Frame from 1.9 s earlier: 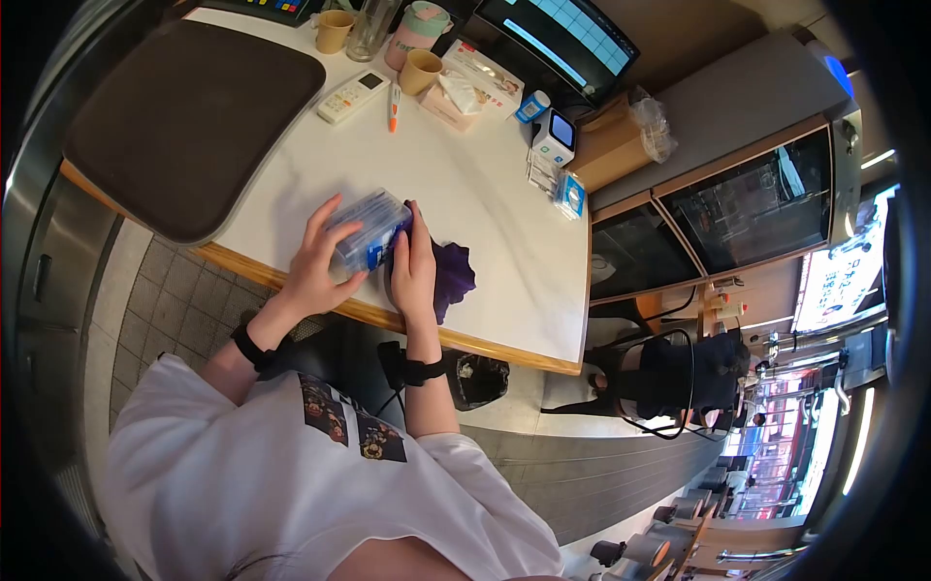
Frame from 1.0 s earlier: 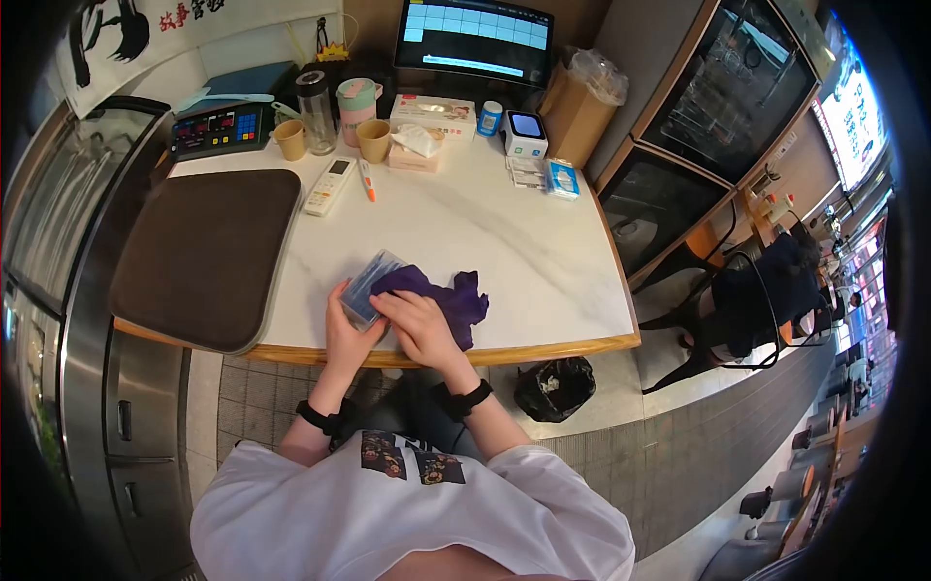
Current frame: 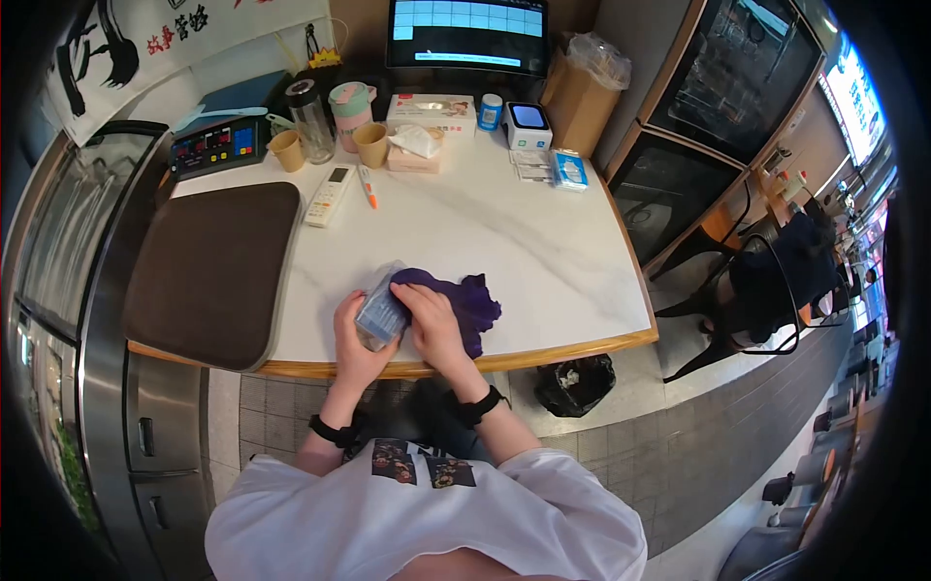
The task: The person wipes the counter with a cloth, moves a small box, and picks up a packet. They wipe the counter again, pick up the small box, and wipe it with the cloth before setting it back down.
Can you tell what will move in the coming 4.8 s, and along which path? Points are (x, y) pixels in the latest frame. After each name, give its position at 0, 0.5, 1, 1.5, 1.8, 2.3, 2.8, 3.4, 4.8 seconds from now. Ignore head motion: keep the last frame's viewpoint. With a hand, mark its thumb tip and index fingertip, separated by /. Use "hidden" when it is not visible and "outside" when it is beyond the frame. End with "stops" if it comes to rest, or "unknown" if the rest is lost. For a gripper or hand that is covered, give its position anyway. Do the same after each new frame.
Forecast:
purple cloth: (455, 305) (465, 302) (445, 322) (450, 316) (453, 306) (450, 304) (428, 310) (442, 303) (457, 309)
left hand: (392, 334)/(361, 296) (386, 334)/(359, 297) (380, 335)/(369, 313) (379, 339)/(367, 320) (402, 343)/(379, 313) (391, 347)/(382, 315) (394, 349)/(389, 327) (391, 349)/(352, 307) (347, 307)/(342, 287)
right hand: (415, 315)/(397, 286) (417, 325)/(405, 306) (404, 360)/(391, 323) (409, 356)/(395, 318) (402, 346)/(392, 309) (409, 338)/(403, 305) (394, 333)/(385, 304) (423, 312)/(419, 282) (416, 324)/(422, 281)

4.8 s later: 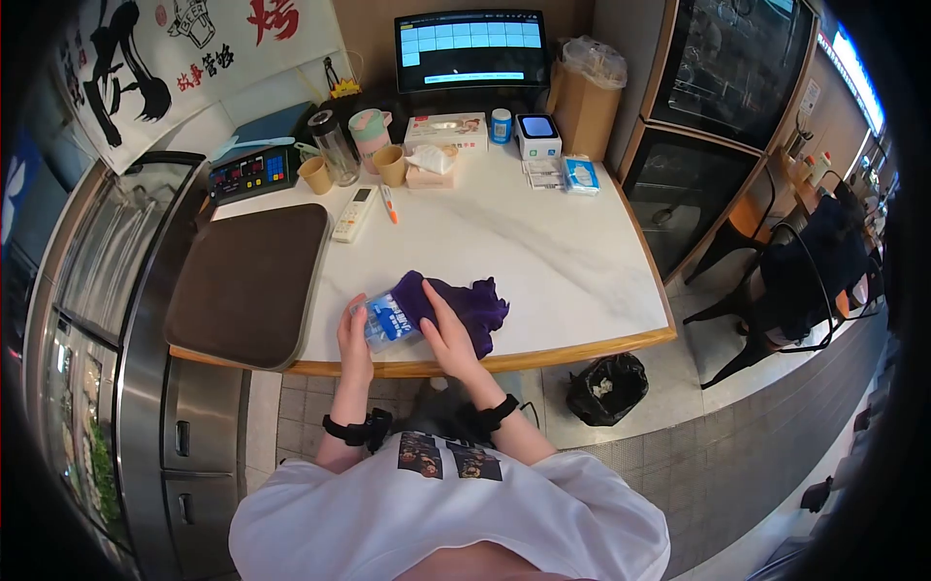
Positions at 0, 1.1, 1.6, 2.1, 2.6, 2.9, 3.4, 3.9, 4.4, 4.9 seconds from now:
clear plastic box with blue label: (390, 318) (460, 315) (518, 301) (448, 276) (405, 322) (400, 316) (424, 313) (441, 306) (421, 320) (467, 334)
purple cloth: (461, 308) (472, 277) (478, 287) (464, 324) (456, 299) (468, 290) (473, 303) (475, 300) (465, 296) (463, 286)
left hand: (363, 308)/(360, 292) (457, 350)/(423, 305) (506, 342)/(510, 316) (456, 307)/(417, 253) (419, 346)/(409, 293) (429, 339)/(388, 288) (404, 304)/(372, 263) (442, 341)/(405, 282) (423, 346)/(400, 293) (459, 346)/(441, 293)
right hand: (422, 321)/(428, 283) (502, 294)/(472, 283) (524, 310)/(500, 298) (486, 290)/(452, 279) (480, 298)/(443, 286) (476, 303)/(443, 295) (435, 344)/(439, 301) (459, 327)/(453, 291) (512, 297)/(463, 275) (524, 301)/(474, 289)

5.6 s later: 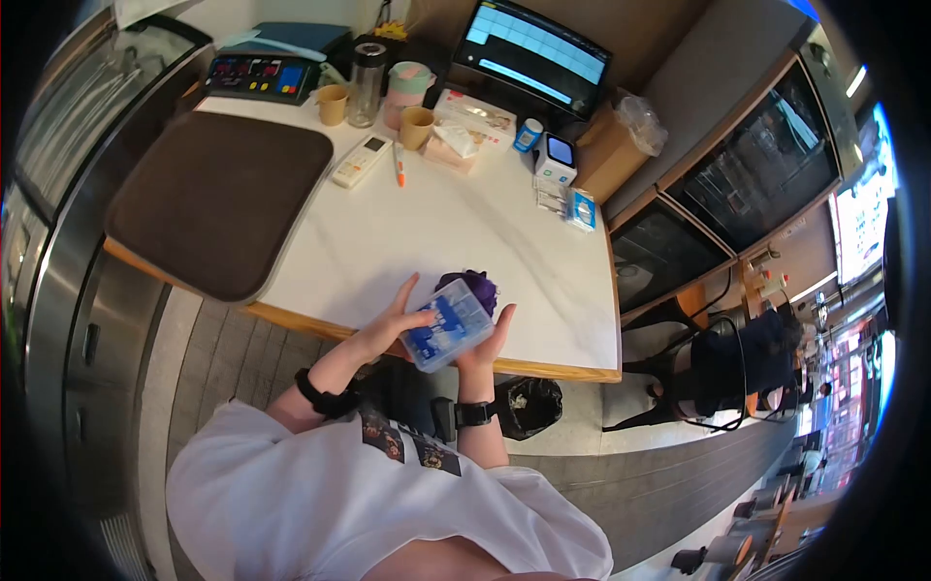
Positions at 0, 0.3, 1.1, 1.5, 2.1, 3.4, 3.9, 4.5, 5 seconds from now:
clear plastic box with blue label: (447, 325) (449, 306) (423, 270) (422, 273) (430, 280) (404, 277) (402, 281) (393, 291) (376, 294)
purple cloth: (471, 286) (480, 278) (498, 315) (492, 309) (496, 306) (571, 329) (505, 321) (574, 318) (609, 342)
left hand: (428, 313)/(409, 276) (436, 309)/(424, 268) (430, 296)/(400, 255) (426, 299)/(407, 262) (436, 310)/(409, 261) (399, 298)/(385, 276) (400, 306)/(380, 280) (395, 315)/(373, 284) (381, 319)/(363, 288)
right hand: (516, 307)/(470, 279) (507, 299)/(469, 272) (446, 313)/(467, 275) (433, 314)/(437, 287) (466, 285)/(471, 266) (552, 335)/(566, 317) (489, 316)/(501, 302) (553, 321)/(569, 304) (598, 327)/(613, 318)

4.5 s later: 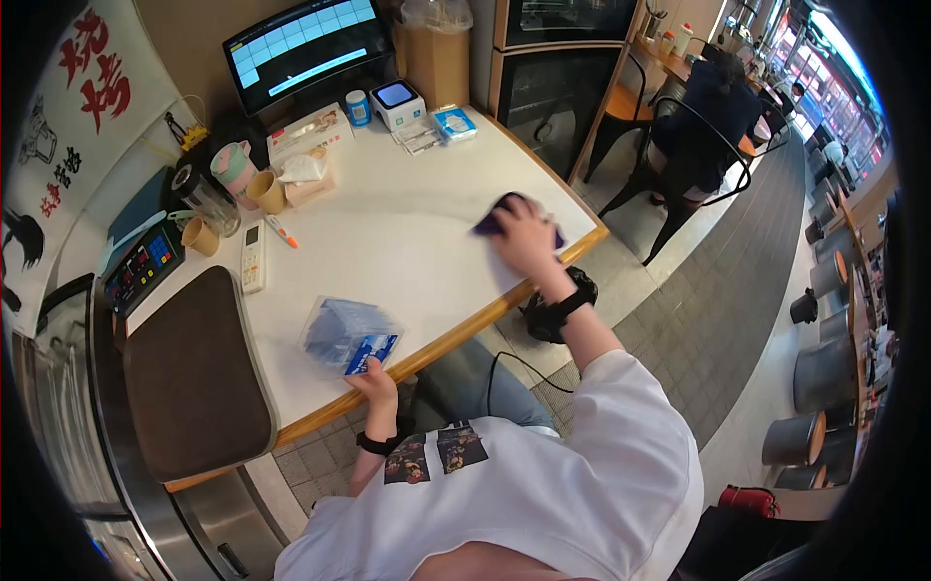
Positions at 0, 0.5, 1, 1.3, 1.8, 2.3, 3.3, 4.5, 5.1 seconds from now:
clear plastic box with blue label: (352, 337) (341, 352) (275, 410) (274, 388) (275, 369) (287, 367) (296, 362) (287, 370) (287, 376)
purple cloth: (515, 221) (567, 211) (335, 360) (351, 354) (399, 242) (378, 181) (362, 169) (337, 312) (325, 293)
left hand: (366, 355)/(335, 344) (359, 368)/(330, 355) (299, 423)/(275, 404) (299, 399)/(269, 394) (300, 380)/(257, 383) (313, 381)/(263, 380) (318, 379)/(269, 375) (312, 384)/(264, 383) (314, 388)/(265, 386)
right hand: (499, 239)/(501, 214) (546, 206)/(553, 188) (315, 406)/(304, 387) (354, 390)/(330, 370) (397, 252)/(373, 237) (361, 184)/(362, 167) (357, 174)/(344, 171) (350, 320)/(323, 314) (333, 306)/(305, 294)

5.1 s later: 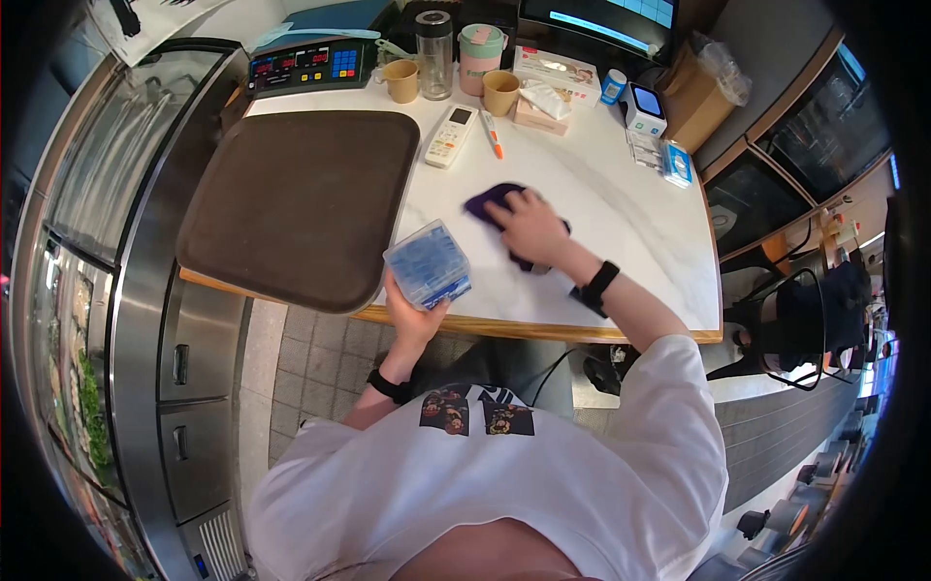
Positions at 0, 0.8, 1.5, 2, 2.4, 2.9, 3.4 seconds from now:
clear plastic box with blue label: (428, 266) (440, 264) (450, 264) (610, 143) (654, 152) (720, 163) (708, 152)
purple cloth: (511, 219) (477, 243) stops
white and orange pen: (492, 134) (485, 132) (478, 154) stops
left hand: (447, 295)/(395, 260) (451, 296)/(397, 259) (456, 301)/(411, 253) (448, 275)/(441, 276) (439, 273)/(435, 275) (440, 273)/(442, 266) (437, 273)/(439, 261)
right hand: (510, 235)/(491, 206) (486, 170)/(489, 157) (468, 298)/(449, 224) (611, 148)/(640, 134) (654, 158)/(680, 142) (716, 162)/(743, 171) (691, 149)/(728, 151)

